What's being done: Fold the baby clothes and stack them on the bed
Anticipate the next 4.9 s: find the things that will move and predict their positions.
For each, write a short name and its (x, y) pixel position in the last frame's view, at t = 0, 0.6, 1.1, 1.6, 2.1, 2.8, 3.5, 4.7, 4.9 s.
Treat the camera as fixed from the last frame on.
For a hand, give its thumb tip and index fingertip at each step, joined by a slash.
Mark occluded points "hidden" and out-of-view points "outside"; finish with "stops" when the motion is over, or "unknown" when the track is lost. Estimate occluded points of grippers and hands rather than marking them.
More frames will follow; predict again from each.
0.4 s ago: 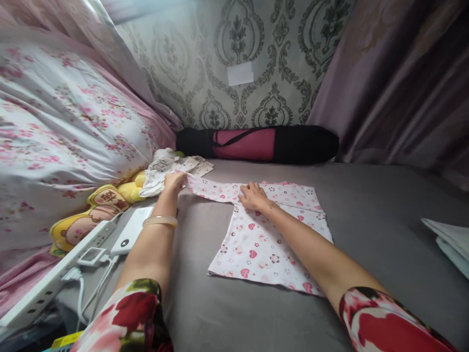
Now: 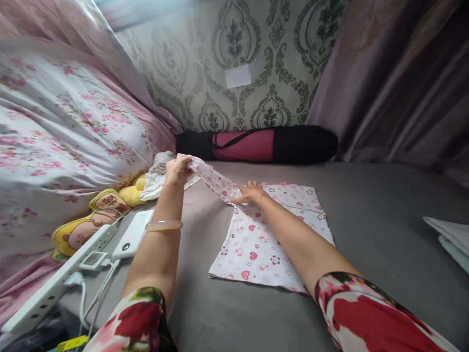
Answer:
white baby shirt with pink hearts: (265, 231) (278, 237) (278, 236) (281, 236) (276, 236) stops
left hand: (192, 159)/(186, 158) (254, 153)/(259, 159) (232, 181)/(234, 179) (243, 198)/(244, 186) (259, 197)/(255, 189) (252, 198)/(251, 195) (236, 191)/(233, 183) (234, 196)/(231, 189) (232, 195)/(229, 189)
right hand: (232, 203)/(239, 188) (294, 179)/(275, 182) (289, 193)/(288, 182) (303, 194)/(303, 181) (281, 196)/(287, 188) (300, 187)/(293, 185) (294, 195)/(300, 188) (266, 190)/(268, 181) (259, 194)/(260, 186)

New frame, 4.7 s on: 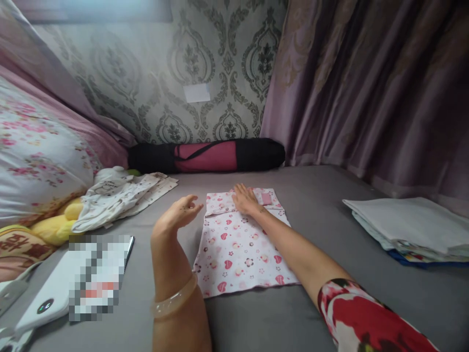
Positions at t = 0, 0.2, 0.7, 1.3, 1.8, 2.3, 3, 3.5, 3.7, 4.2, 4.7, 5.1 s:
white baby shirt with pink hearts: (243, 239) (243, 239) (243, 239) (243, 239) (243, 239) (243, 239) (243, 239) (243, 239) (249, 232) (246, 233) (250, 233) (250, 228)
left hand: (202, 204)/(199, 198) (201, 203)/(197, 198) (201, 205)/(197, 200) (202, 205)/(198, 201) (206, 205)/(203, 201) (212, 207)/(210, 205) (243, 214)/(243, 206) unknown
right hand: (234, 195)/(235, 186) (228, 200)/(228, 192) (216, 197)/(217, 189) (203, 203)/(203, 195) (232, 192)/(237, 183) (247, 189)/(249, 182) (267, 234)/(262, 218) (312, 286)/(296, 277) (310, 281)/(297, 278) (298, 288)/(292, 271) (307, 268)/(290, 265) (319, 263)/(295, 258)

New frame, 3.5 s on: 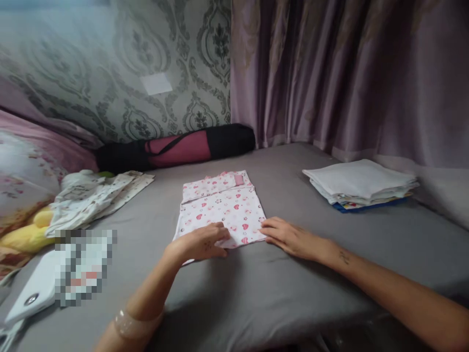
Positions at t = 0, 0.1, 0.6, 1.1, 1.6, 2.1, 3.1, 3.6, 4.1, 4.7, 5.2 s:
white baby shirt with pink hearts: (221, 210) (220, 211) (218, 212) (221, 212) (219, 207) (220, 221) (222, 205) (222, 202) (221, 202) stops
right hand: (267, 240)/(258, 237) (267, 237)/(259, 238) (257, 244)/(255, 234) (266, 229)/(254, 230) (273, 222)/(255, 222) (284, 234)/(262, 238) (251, 181)/(248, 180) (250, 180)/(248, 177) (253, 179)/(253, 183) (256, 202)/(258, 195) (238, 198)/(237, 192)

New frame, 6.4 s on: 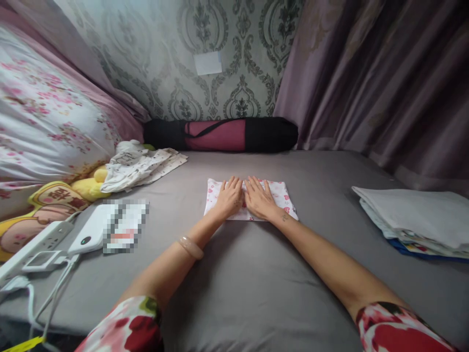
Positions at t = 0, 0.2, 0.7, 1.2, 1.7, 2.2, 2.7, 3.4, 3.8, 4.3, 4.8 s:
left hand: (240, 192)/(242, 182) (242, 195)/(243, 185) (242, 192)/(239, 182) (241, 196)/(237, 187) (233, 194)/(228, 184) (227, 194)/(222, 185) (223, 194)/(221, 187) (222, 193)/(220, 187) (220, 193)/(219, 186) (215, 191)/(219, 186) (210, 191)/(215, 185)
right hand: (247, 194)/(245, 182) (246, 195)/(245, 184) (249, 194)/(248, 183) (252, 196)/(252, 185) (259, 195)/(260, 184) (266, 192)/(269, 182) (269, 192)/(273, 183) (266, 190)/(269, 182) (256, 192)/(258, 182) (243, 192)/(246, 182) (229, 191)/(234, 181)

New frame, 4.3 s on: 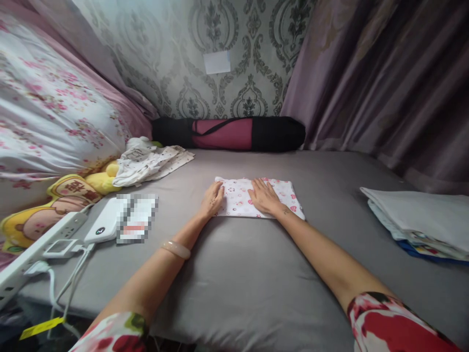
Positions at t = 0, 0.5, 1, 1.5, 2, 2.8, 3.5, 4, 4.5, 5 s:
left hand: (223, 188)/(226, 184) (218, 188)/(222, 183) (214, 186)/(218, 182) (208, 182)/(215, 182) (206, 181)/(214, 180) (228, 192)/(227, 184) (233, 197)/(233, 187) (230, 183)/(230, 181) (231, 186)/(232, 184) (231, 181)/(232, 180)
right hand: (250, 190)/(253, 180) (236, 189)/(241, 179) (229, 189)/(234, 180) (219, 189)/(223, 181) (211, 194)/(213, 184) (236, 195)/(239, 185) (271, 187)/(276, 180) (284, 184)/(280, 184) (283, 185)/(282, 180) (293, 177)/(287, 174)

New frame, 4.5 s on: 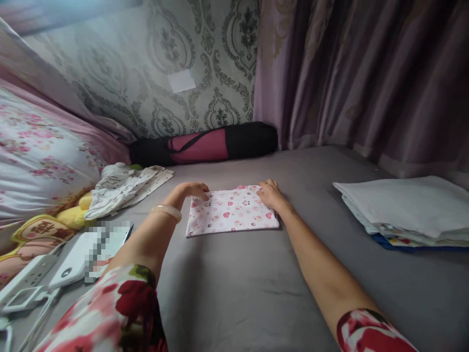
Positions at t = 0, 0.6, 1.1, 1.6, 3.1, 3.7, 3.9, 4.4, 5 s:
white baby shirt with pink hearts: (232, 208) (232, 207) (232, 182) (234, 212) stops
left hand: (206, 200)/(209, 197) (201, 197)/(204, 195) (191, 185)/(196, 183) (201, 222)/(197, 229) (214, 203)/(211, 197) (215, 202)/(213, 194) (220, 208)/(218, 200) (218, 205)/(217, 198) (216, 207)/(217, 202)
right hand: (259, 191)/(258, 186) (259, 185)/(256, 181) (267, 182)/(262, 177) (265, 206)/(266, 211) (251, 197)/(260, 188) (241, 199)/(247, 188) (238, 203)/(244, 193) (233, 202)/(239, 192) (226, 206)/(232, 195)

